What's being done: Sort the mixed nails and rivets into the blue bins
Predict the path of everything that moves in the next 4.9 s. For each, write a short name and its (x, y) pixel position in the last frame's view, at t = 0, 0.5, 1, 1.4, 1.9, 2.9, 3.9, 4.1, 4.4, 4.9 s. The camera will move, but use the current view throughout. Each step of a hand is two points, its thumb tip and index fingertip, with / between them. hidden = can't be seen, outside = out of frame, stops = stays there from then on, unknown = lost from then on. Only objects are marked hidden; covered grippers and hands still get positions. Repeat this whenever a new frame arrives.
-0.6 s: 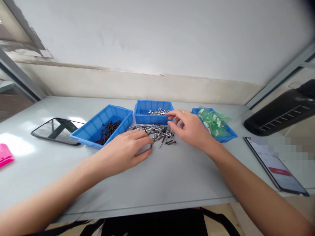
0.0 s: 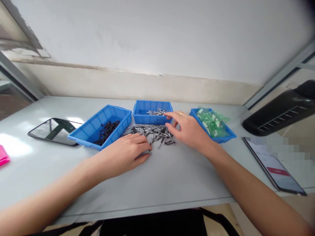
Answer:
black nail: (150, 149) (150, 151) (150, 144) (152, 138) (155, 140) (152, 136) (154, 139) (153, 139) (152, 146) (153, 138)
left hand: (149, 154)/(148, 155) (149, 153)/(147, 156) (147, 147)/(149, 149) (147, 141)/(149, 138) (149, 144)/(151, 142) (146, 141)/(147, 139) (148, 143)/(150, 140) (149, 143)/(151, 141) (150, 150)/(150, 151) (148, 142)/(151, 141)
right hand: (168, 124)/(163, 116) (159, 140)/(155, 139) (158, 142)/(153, 140) (159, 141)/(158, 143) (161, 141)/(160, 145) (159, 141)/(156, 139) (160, 139)/(157, 139) (160, 141)/(156, 140) (157, 149)/(153, 149) (161, 141)/(158, 141)

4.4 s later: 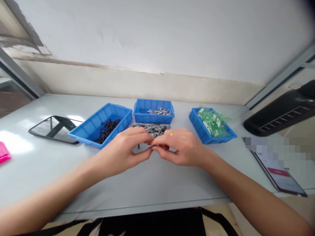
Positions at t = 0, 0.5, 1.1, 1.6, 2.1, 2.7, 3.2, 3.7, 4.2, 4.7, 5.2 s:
black nail: (152, 146) (153, 138) (155, 145) (152, 140) (153, 141) (153, 145) (154, 136) (155, 144) (148, 135) hidden hidden
left hand: (150, 149)/(150, 151) (148, 141)/(151, 141) (150, 148)/(155, 146) (148, 142)/(149, 140) (150, 144)/(151, 144) (150, 147)/(150, 148) (146, 139)/(147, 138) (149, 148)/(153, 146) (143, 139)/(146, 137) (117, 118)/(115, 116) (128, 146)/(134, 150)
right hand: (157, 148)/(153, 148) (161, 140)/(158, 140) (157, 146)/(160, 151) (159, 141)/(156, 141) (159, 144)/(156, 145) (158, 148)/(157, 149) (163, 139)/(159, 139) (156, 144)/(155, 147) (158, 140)/(154, 139) stops

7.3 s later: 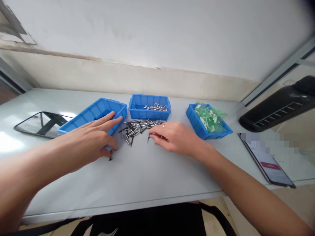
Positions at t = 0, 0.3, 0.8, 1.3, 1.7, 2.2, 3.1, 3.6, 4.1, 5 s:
black nail: (111, 155) (132, 146) (148, 140) (149, 136) (151, 142) (150, 134) (154, 142) (151, 146) (150, 140) (147, 138)
left hand: (107, 142)/(107, 144) (128, 146)/(129, 146) (145, 145)/(146, 144) (144, 141)/(145, 140) (147, 147)/(145, 152) (141, 138)/(141, 139) (145, 148)/(146, 147) (146, 145)/(149, 148) (145, 142)/(146, 144) (142, 140)/(142, 144)
right hand: (154, 137)/(151, 137) (154, 136)/(151, 137) (153, 143)/(153, 143) (155, 139)/(151, 135) (155, 143)/(153, 141) (155, 139)/(154, 135) (160, 143)/(160, 143) (150, 152)/(151, 146) (152, 141)/(151, 140) (150, 144)/(151, 138)

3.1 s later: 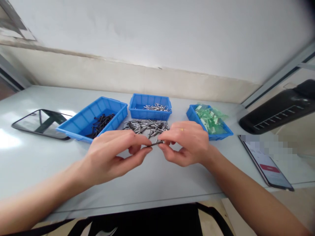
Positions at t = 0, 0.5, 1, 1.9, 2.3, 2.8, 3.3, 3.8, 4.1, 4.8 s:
black nail: (155, 144) (152, 147) (151, 141) (148, 139) (148, 132) (145, 144) (149, 142) (151, 137) (148, 145) (150, 137)
left hand: (146, 149)/(147, 148) (147, 146)/(150, 148) (146, 143)/(147, 145) (143, 140)/(143, 144) (141, 136)/(142, 136) (142, 145)/(141, 149) (144, 144)/(146, 142) (143, 140)/(145, 140) (144, 148)/(140, 153) (143, 142)/(147, 140)
right hand: (161, 145)/(161, 145) (152, 153)/(152, 147) (153, 142)/(152, 140) (151, 145)/(152, 138) (156, 137)/(155, 134) (151, 147)/(150, 145) (150, 143)/(150, 145) (158, 139)/(157, 139) (154, 148)/(152, 150) (153, 140)/(149, 139)

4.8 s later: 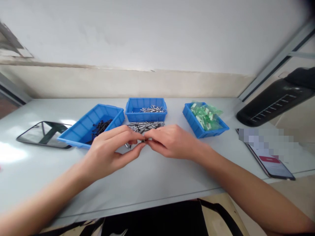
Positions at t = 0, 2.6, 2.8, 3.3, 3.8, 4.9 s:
left hand: (139, 145)/(142, 144) (132, 147)/(131, 152) (130, 149)/(131, 153) (139, 145)/(145, 137) (137, 148)/(145, 141) (128, 133)/(138, 131)
right hand: (148, 142)/(146, 142) (151, 143)/(152, 145) (151, 143)/(153, 146) (150, 142)/(152, 143) (150, 144)/(153, 146) (143, 137)/(146, 138)

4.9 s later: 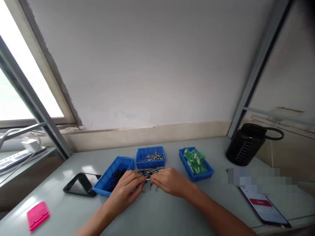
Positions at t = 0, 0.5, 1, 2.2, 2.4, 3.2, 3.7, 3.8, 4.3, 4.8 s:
silver rivet: (148, 180) (146, 190) (147, 197) (150, 185) (149, 186) (152, 189) (151, 191) (152, 191) (151, 186) (152, 190)
left hand: (141, 181)/(147, 180) (144, 192)/(145, 195) (144, 199)/(146, 200) (145, 186)/(145, 192) (147, 188)/(148, 189) (151, 190)/(155, 189) (150, 191)/(152, 188) (151, 192)/(152, 189) (150, 188)/(151, 186) (152, 190)/(154, 190)
right hand: (150, 183)/(153, 183) (148, 191)/(151, 191) (154, 198)/(157, 207) (154, 186)/(153, 188) (155, 187)/(155, 189) (155, 191)/(152, 191) (154, 188)/(154, 191) (152, 192)/(157, 198) (154, 188)/(154, 190) (154, 191)/(152, 191)

